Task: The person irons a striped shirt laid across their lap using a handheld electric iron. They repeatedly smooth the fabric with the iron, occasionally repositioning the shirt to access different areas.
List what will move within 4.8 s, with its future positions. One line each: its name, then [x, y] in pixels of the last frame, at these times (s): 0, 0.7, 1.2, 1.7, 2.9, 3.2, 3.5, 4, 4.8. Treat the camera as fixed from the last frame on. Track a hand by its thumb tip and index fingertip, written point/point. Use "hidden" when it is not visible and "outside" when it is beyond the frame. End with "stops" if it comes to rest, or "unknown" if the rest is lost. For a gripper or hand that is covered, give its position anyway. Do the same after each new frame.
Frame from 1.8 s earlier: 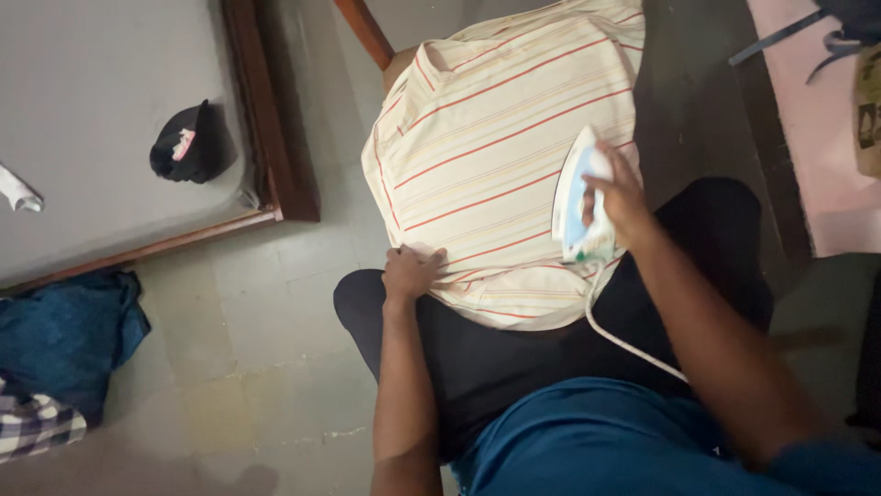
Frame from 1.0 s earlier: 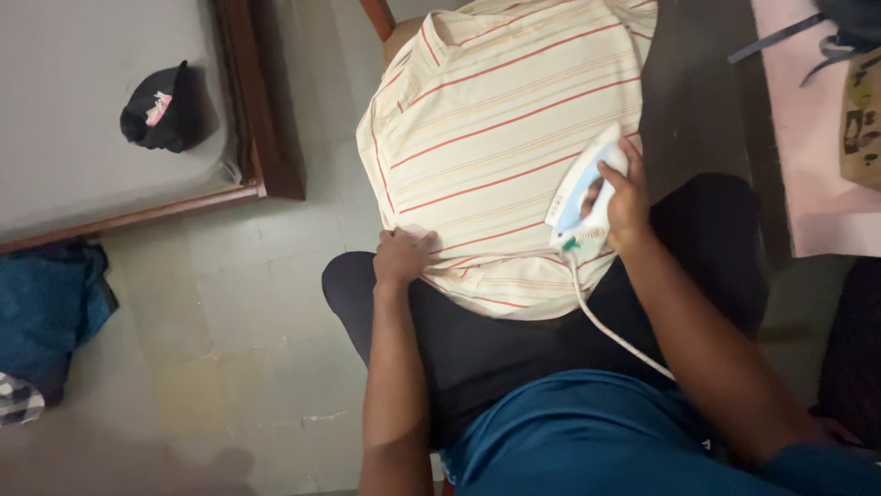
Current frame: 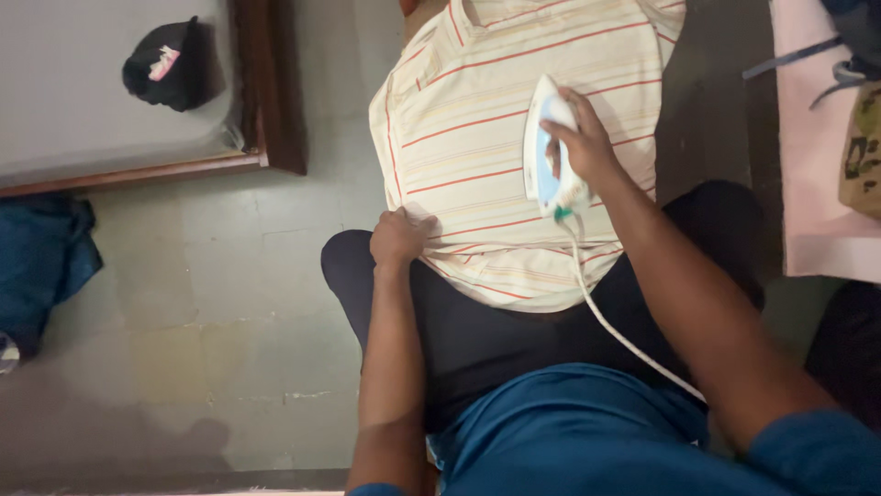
white and blue electric iron: [551, 149] [546, 198] [542, 131] [517, 157] [524, 112] [569, 195] [560, 152] [563, 171] [494, 122]
left hand: [435, 219]/[407, 219] [434, 220]/[407, 213] [434, 215]/[406, 203] [442, 213]/[421, 177] [451, 219]/[419, 176] [456, 218]/[420, 178] [454, 220]/[422, 180] [452, 221]/[417, 177] [456, 224]/[409, 175]
right hand: [544, 126]/[558, 89] [539, 196]/[561, 142] [536, 114]/[551, 75] [505, 141]/[515, 99] [513, 90]/[519, 56] [563, 184]/[569, 145] [553, 131]/[562, 97] [563, 157]/[563, 122] [476, 103]/[472, 74]

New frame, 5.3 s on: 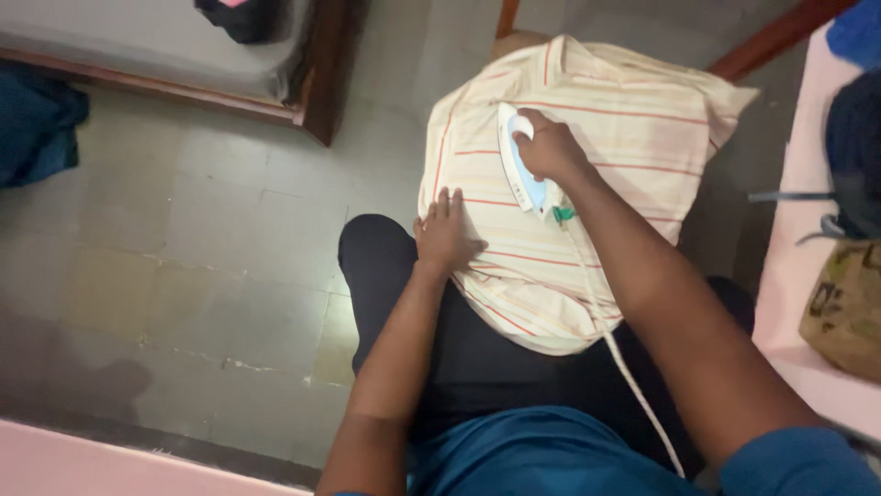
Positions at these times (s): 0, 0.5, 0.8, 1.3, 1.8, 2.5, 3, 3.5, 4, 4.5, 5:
white and blue electric iron: [524, 161] [548, 233] [549, 177] [569, 229] [577, 145] [611, 214] [614, 220] [640, 179] [646, 256] [662, 183] [659, 233]
left hand: [484, 245]/[455, 186] [487, 250]/[453, 189] [485, 248]/[450, 188] [483, 248]/[450, 187] [480, 248]/[447, 186] [483, 246]/[450, 185] [477, 246]/[443, 184] [474, 248]/[442, 186] stops
right hand: [517, 134]/[522, 113] [542, 216]/[547, 182] [546, 155]/[554, 129] [568, 212]/[578, 185] [578, 118]/[589, 97] [614, 194]/[628, 170] [619, 198]/[632, 174] [652, 149]/[665, 134] [656, 232]/[670, 211] [683, 154]/[693, 145] [673, 208]/[690, 196]

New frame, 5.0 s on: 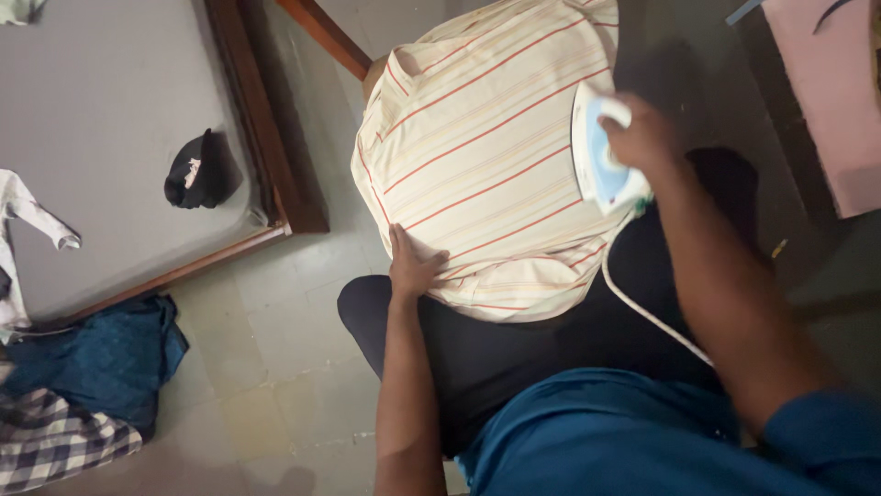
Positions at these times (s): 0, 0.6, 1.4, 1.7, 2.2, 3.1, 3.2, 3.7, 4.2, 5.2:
white and blue electric iron: [604, 149] [554, 170] [586, 90] [598, 113] [543, 159] [491, 207] [515, 196] [606, 128] [512, 225] [532, 225]
left hand: [446, 257]/[393, 227] [445, 260]/[390, 229] [444, 254]/[389, 224] [446, 253]/[391, 219] [449, 255]/[396, 222] [453, 262]/[390, 222] [453, 262]/[392, 221] [452, 259]/[391, 220] [449, 261]/[389, 226] [407, 267]/[388, 249]
right hand: [599, 119]/[612, 96] [552, 172]/[535, 146] [580, 60]/[580, 35] [592, 101]/[592, 70] [536, 143]/[529, 114] [487, 212]/[473, 187] [508, 197]/[499, 171] [595, 111]/[612, 72] [500, 224]/[489, 191] [509, 256]/[503, 225]

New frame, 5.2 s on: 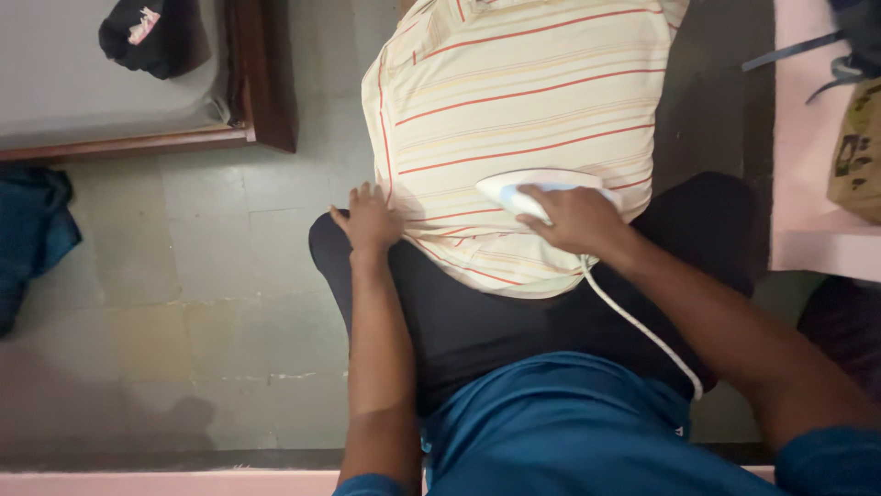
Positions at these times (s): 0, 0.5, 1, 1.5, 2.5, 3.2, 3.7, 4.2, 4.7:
white and blue electric iron: [548, 196] [490, 215] [567, 216] [483, 216] [472, 214] [567, 202] [477, 156] [515, 166] [536, 161]
left hand: [395, 210]/[378, 187] [402, 220]/[378, 201] [389, 222]/[371, 222] [374, 225]/[359, 219] [380, 224]/[361, 217] [385, 226]/[364, 214] [381, 218]/[366, 213] [393, 196]/[368, 169] [475, 193]/[448, 148]
right hand: [518, 221]/[517, 189] [460, 253]/[447, 226] [529, 256]/[520, 228] [446, 252]/[441, 231] [432, 254]/[426, 228] [537, 230]/[528, 204] [462, 156]/[458, 130] [494, 145]/[495, 113] [527, 132]/[527, 105]

